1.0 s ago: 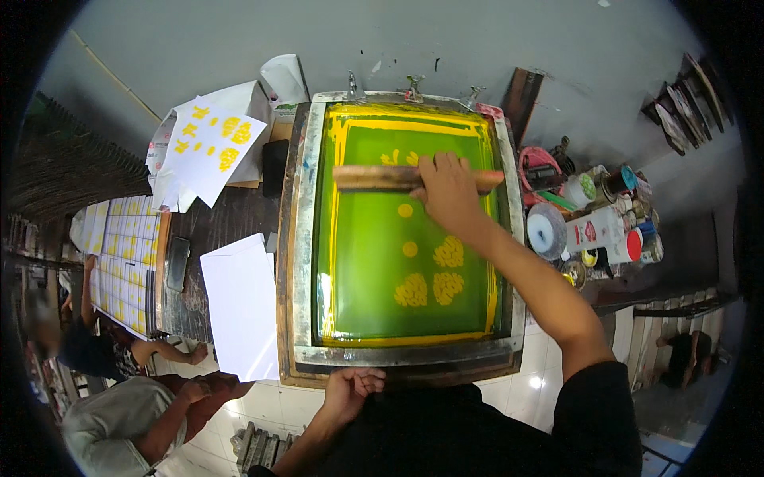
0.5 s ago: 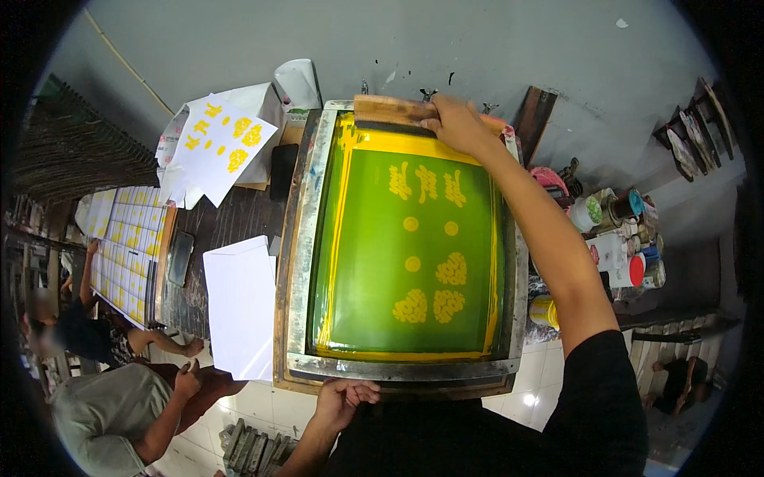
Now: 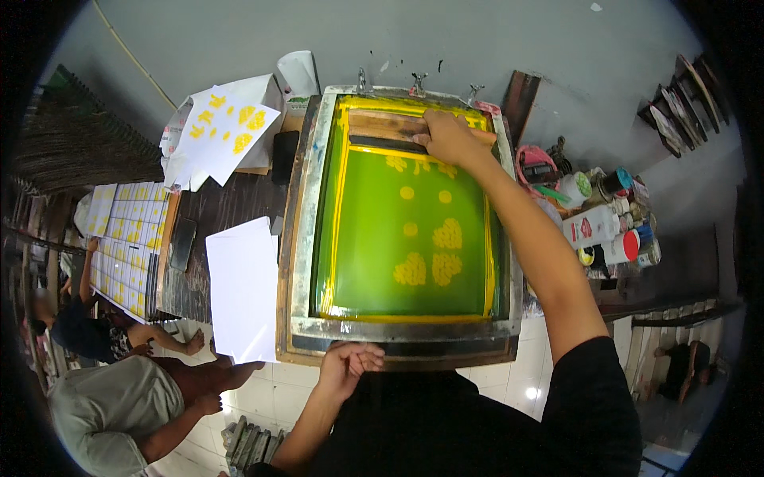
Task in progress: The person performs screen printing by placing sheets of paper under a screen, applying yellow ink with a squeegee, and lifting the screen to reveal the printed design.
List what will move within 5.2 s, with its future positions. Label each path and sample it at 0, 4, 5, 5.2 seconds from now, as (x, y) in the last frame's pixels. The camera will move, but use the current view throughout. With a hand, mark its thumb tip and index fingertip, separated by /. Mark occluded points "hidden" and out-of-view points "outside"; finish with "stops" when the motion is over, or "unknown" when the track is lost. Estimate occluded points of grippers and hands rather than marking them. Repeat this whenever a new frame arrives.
green printing screen with metal frame: (408, 215) hidden (468, 48) (447, 46)
white paper sheet: (242, 291) (247, 294) (333, 293) (338, 289)
left hand: (357, 344)/(373, 349) (281, 341)/(272, 319) (403, 348)/(399, 311) (387, 270)/(375, 231)

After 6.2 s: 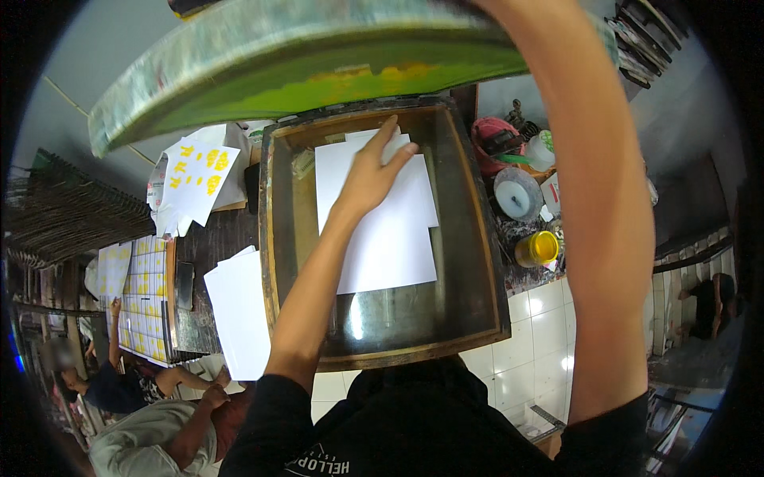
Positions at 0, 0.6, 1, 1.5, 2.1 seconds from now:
wooden squeegee: hidden (384, 288) (379, 240) (364, 122) (366, 117)
green printing screen with metal frame: (352, 60) (376, 216) (372, 209) stops
left hand: (413, 154)/(392, 126) (347, 343)/(361, 334) (347, 349)/(365, 347) (346, 360)/(362, 359) (346, 354)/(361, 352)
right hand: outside (391, 303)/(392, 276) (384, 249)/(383, 232) (367, 134)/(366, 114) (367, 122)/(371, 106)

